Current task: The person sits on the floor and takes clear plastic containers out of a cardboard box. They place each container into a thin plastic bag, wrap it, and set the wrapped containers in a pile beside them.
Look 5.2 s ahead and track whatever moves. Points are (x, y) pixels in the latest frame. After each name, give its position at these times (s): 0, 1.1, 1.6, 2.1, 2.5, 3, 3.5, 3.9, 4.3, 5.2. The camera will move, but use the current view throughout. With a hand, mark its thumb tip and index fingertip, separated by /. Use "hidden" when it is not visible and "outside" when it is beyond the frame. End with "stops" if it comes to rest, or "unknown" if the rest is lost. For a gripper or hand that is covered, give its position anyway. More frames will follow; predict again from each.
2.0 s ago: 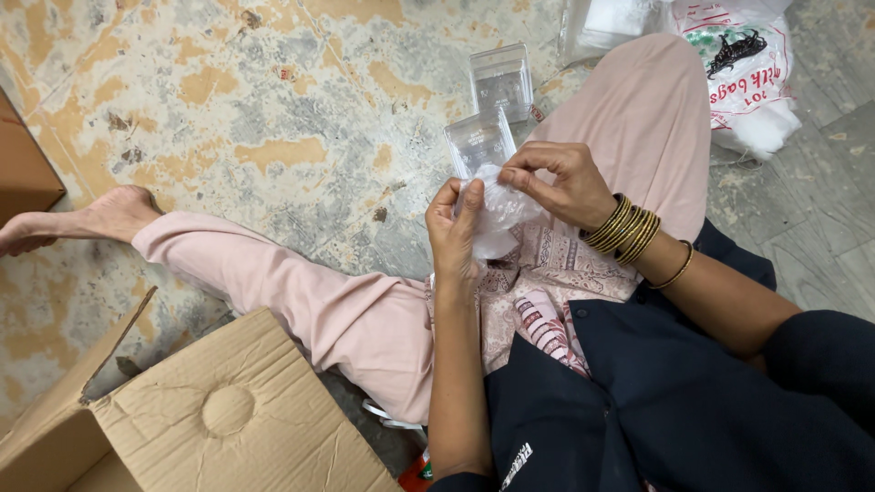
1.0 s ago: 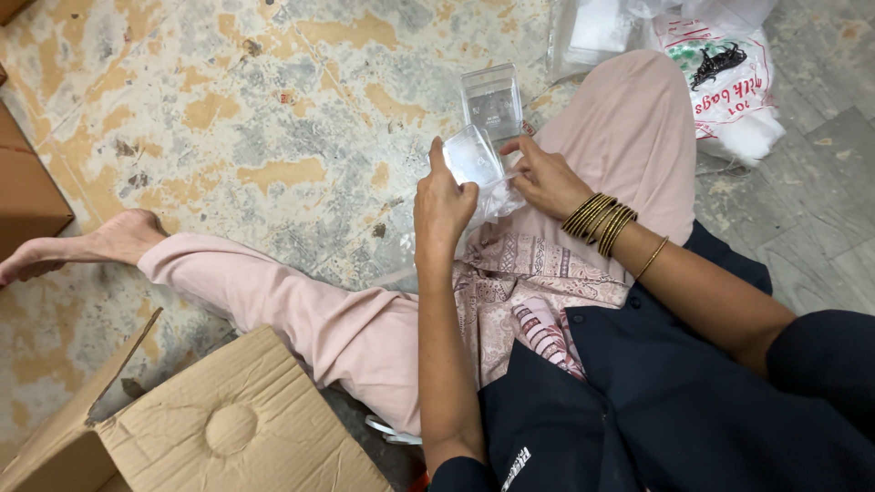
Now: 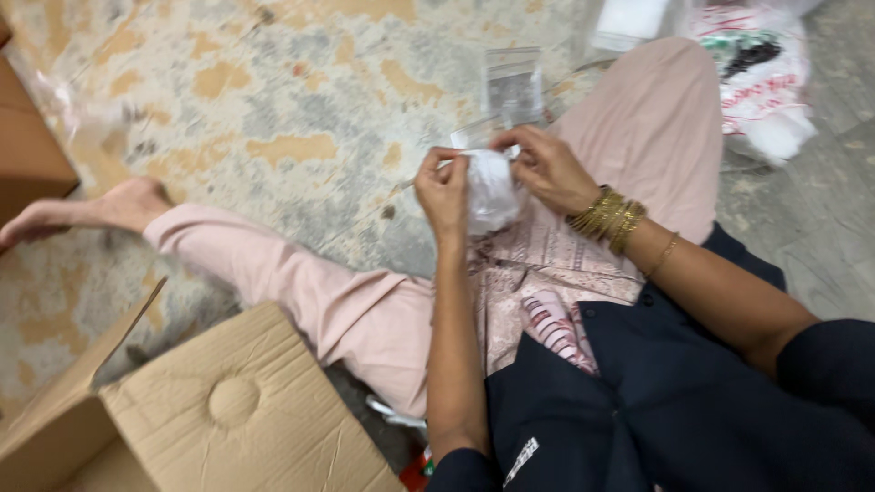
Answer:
thin translucent plastic bag: (489, 191) outside hidden hidden hidden hidden hidden hidden hidden hidden
clear plastic container: (479, 139) (493, 156) (493, 156) (493, 156) (493, 156) (493, 156) (493, 156) (497, 158) (489, 154) (493, 141)
clear plastic container: (513, 85) (513, 85) (513, 85) (513, 85) (513, 85) (513, 85) (508, 93) (506, 86) (503, 31) (508, 102)
printed packet of milk bags: (752, 75) (752, 75) (752, 75) (731, 45) (800, 68) (645, 123) (696, 141) (675, 125) stops
left hand: (465, 155)/(464, 158) (438, 207)/(440, 194) (440, 207)/(441, 198) (443, 198)/(445, 190) (411, 210)/(413, 204) (614, 201)/(590, 148) (664, 228)/(692, 166) (521, 191)/(494, 174) (458, 187)/(492, 187) (461, 135)/(469, 114)
right hand: (516, 163)/(498, 143) outside (687, 77)/(701, 53) (720, 116)/(736, 97) outside/(872, 62) (650, 166)/(644, 146) (519, 128)/(489, 56) (519, 121)/(485, 54) (491, 79)/outside (527, 139)/(508, 60)

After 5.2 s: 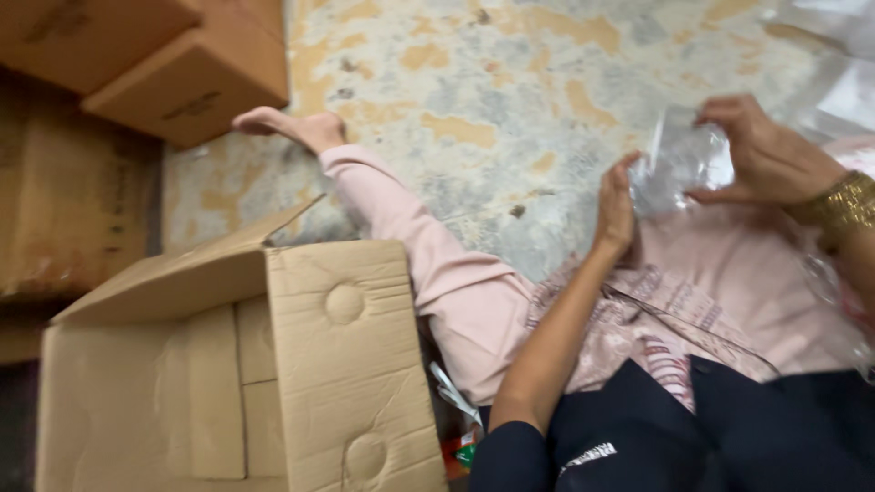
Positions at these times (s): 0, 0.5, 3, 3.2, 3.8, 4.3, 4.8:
thin clear plastic bag: hidden hidden (476, 161) (605, 217) (626, 227) (626, 202) (578, 259)
clear plastic container: (659, 184) (688, 174) stops
left hand: (619, 171)/(633, 156) (530, 206)/(540, 195) (456, 145)/(482, 151) (588, 195)/(627, 208) (617, 223)/(611, 227) (583, 231)/(610, 246) (592, 226)/(579, 236)
right hand: (690, 196)/(707, 114) outside outside (664, 239)/(676, 174) (657, 231)/(659, 227) (659, 257)/(664, 256) (623, 324)/(654, 253)

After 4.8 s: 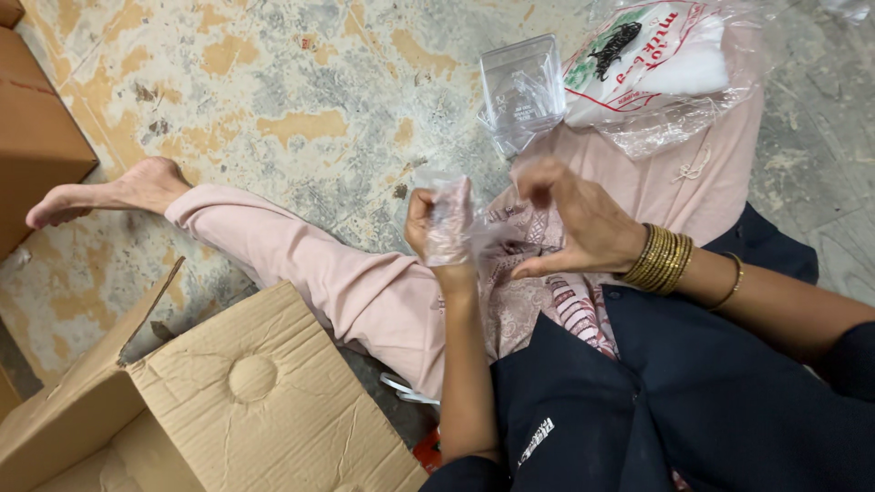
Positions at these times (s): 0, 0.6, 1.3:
thin clear plastic bag: (458, 225) (497, 197) (507, 210)
left hand: (460, 185)/(452, 200) (477, 183)/(469, 200) (481, 186)/(489, 187)
right hand: (516, 276)/(518, 198) (518, 193)/(508, 148) (518, 180)/(514, 177)

